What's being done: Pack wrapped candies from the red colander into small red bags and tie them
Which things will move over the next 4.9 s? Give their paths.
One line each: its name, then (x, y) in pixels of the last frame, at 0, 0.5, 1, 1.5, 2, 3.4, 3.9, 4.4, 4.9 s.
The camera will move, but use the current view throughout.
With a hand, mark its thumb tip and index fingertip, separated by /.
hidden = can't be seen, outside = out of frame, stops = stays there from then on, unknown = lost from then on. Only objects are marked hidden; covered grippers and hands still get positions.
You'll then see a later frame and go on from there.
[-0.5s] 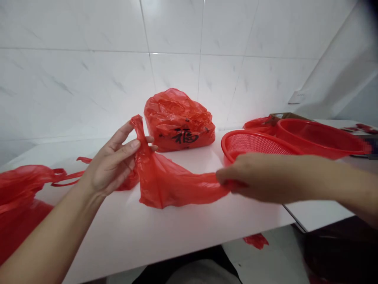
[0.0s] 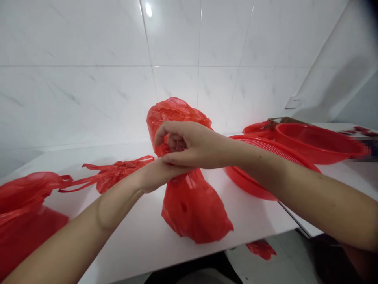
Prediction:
small red plastic bag: (194, 207) (179, 195) (188, 188) (181, 200) (180, 191) (183, 187) stops
left hand: (196, 163)/(199, 162) (181, 147)/(182, 155) (178, 173)/(186, 171) (171, 169)/(181, 157) (147, 190)/(151, 200) (166, 178)/(173, 172) (168, 180)/(174, 173) (158, 166)/(167, 172) (150, 174)/(149, 175)
right hand: (171, 156)/(164, 149) (190, 150)/(187, 150) (188, 152)/(179, 152) (186, 167)/(183, 163) (205, 162)/(202, 164) (192, 166)/(195, 168) (194, 168)/(195, 169) (202, 154)/(196, 160) (203, 156)/(206, 164)

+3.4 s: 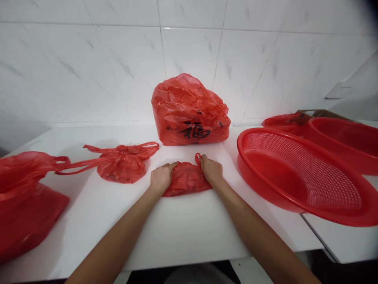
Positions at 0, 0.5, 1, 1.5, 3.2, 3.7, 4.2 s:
small red plastic bag: (187, 179) (186, 179) (187, 179) (187, 182) (108, 170) stops
red plastic colander: (346, 144) (346, 144) (346, 144) (346, 144) (367, 142) outside outside
left hand: (170, 169)/(177, 163) (171, 171)/(179, 164) (161, 157)/(171, 165) (151, 165)/(150, 166) unknown
right hand: (200, 159)/(203, 161) (201, 160)/(202, 162) (214, 148)/(206, 154) (215, 150)/(218, 161) (377, 159)/outside (366, 161)/outside outside

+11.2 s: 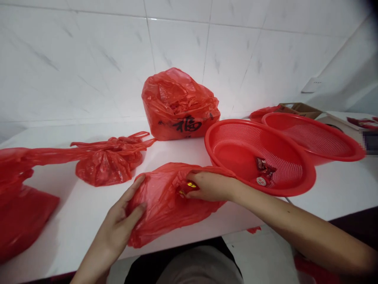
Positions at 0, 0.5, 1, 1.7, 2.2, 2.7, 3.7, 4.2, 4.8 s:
small red plastic bag: (168, 204) (173, 204) (170, 205) (172, 206) (176, 203) (178, 204) (173, 204) (174, 203) (176, 169)
gold and red wrapped candies: (189, 188) (198, 189) (198, 189) (198, 189) (198, 189) (198, 189) (198, 189) hidden hidden
dark red wrapped candies: (265, 167) (265, 167) (259, 168) (182, 193) (184, 194) (184, 194) (184, 194) hidden hidden
red candy with round white label: (261, 181) (261, 181) (261, 181) (261, 181) (253, 183) (212, 162) (173, 201) hidden hidden
left hand: (148, 198)/(144, 176) (153, 203)/(145, 178) (141, 208)/(139, 184) (153, 209)/(150, 180) (153, 208)/(149, 181) (156, 208)/(148, 180) (140, 206)/(130, 182) (60, 157)/(71, 163) (99, 93)/(113, 114)
right hand: (187, 197)/(187, 186) (246, 148)/(243, 138) (256, 167)/(251, 163) (181, 187)/(175, 184) (252, 184)/(247, 174) (211, 166)/(209, 161) (233, 184)/(231, 167) (264, 108)/(258, 128) (221, 66)/(227, 83)

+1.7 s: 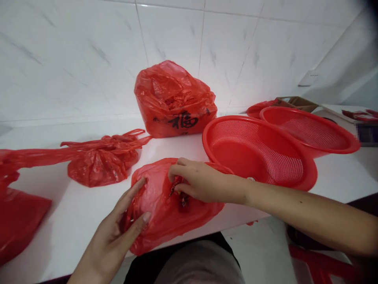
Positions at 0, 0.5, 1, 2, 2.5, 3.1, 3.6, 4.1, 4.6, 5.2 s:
small red plastic bag: (168, 205) (173, 202) (175, 203) (170, 203) (168, 205) (171, 168) (141, 189) (144, 201) (160, 180) (155, 189)
red candy with round white label: (251, 179) (250, 179) (209, 159) (170, 199) hidden hidden hidden hidden hidden hidden
left hand: (149, 209)/(145, 180) (149, 208)/(144, 180) (152, 209)/(143, 179) (136, 207)/(125, 182) (35, 160)/(49, 166) (75, 83)/(97, 109) (165, 130)/(168, 110) (154, 125)/(156, 147) (148, 156)/(160, 154) (124, 164)/(130, 174)
right hand: (178, 185)/(171, 183) (250, 180)/(245, 170) (208, 163)/(206, 158) (231, 180)/(228, 163) (263, 99)/(257, 122) (217, 53)/(223, 73) (134, 88)/(141, 72) (159, 133)/(162, 128) (163, 138)/(152, 138) (177, 153)/(180, 161)

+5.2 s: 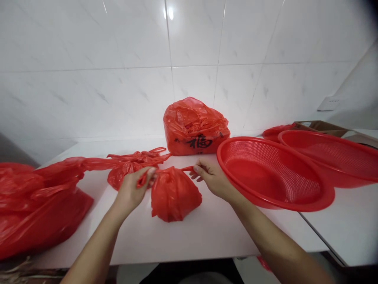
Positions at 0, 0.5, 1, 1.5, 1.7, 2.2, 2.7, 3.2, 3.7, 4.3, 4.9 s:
small red plastic bag: (175, 196) (172, 187) (179, 179) (180, 178) (179, 180) (169, 191) (178, 191) (176, 189) (36, 245) hidden outside
left hand: (156, 172)/(157, 182) (159, 172)/(163, 175) (164, 169)/(164, 172) (166, 171)/(166, 174) (162, 173)/(163, 180) (144, 189)/(144, 193) (171, 186)/(173, 184) (175, 173)/(177, 172) (62, 208)/(77, 202) unknown
right hand: (194, 168)/(196, 175) (184, 165)/(182, 167) (194, 164)/(193, 166) (196, 163)/(196, 167) (199, 159)/(200, 167) (193, 161)/(197, 167) (195, 158)/(198, 159) (178, 177)/(178, 181) (161, 200)/(163, 200) outside/(55, 262) outside/(45, 270)

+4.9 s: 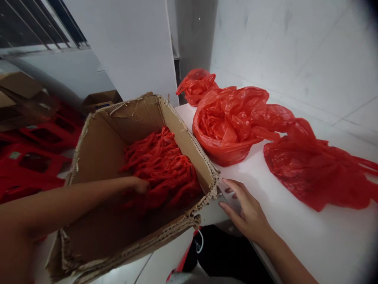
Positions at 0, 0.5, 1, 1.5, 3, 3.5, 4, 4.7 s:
small red plastic bag: (304, 172) (304, 172) (310, 175) (344, 187) hidden hidden hidden hidden
small red plastic bag: (343, 178) (343, 178) (343, 178) (343, 178) (343, 178) (343, 178) (343, 178) (329, 172)
small red plastic bag: (145, 197) (157, 197) hidden hidden hidden hidden hidden hidden
left hand: (158, 191)/(154, 190) (153, 136)/(145, 138) (337, 161)/(344, 157) outside/(359, 171) unknown
right hand: (224, 203)/(224, 180) (224, 203)/(223, 179) (219, 209)/(216, 185) (222, 209)/(219, 186) (224, 204)/(216, 186) (222, 208)/(212, 196) (219, 205)/(210, 190) (217, 207)/(209, 188)

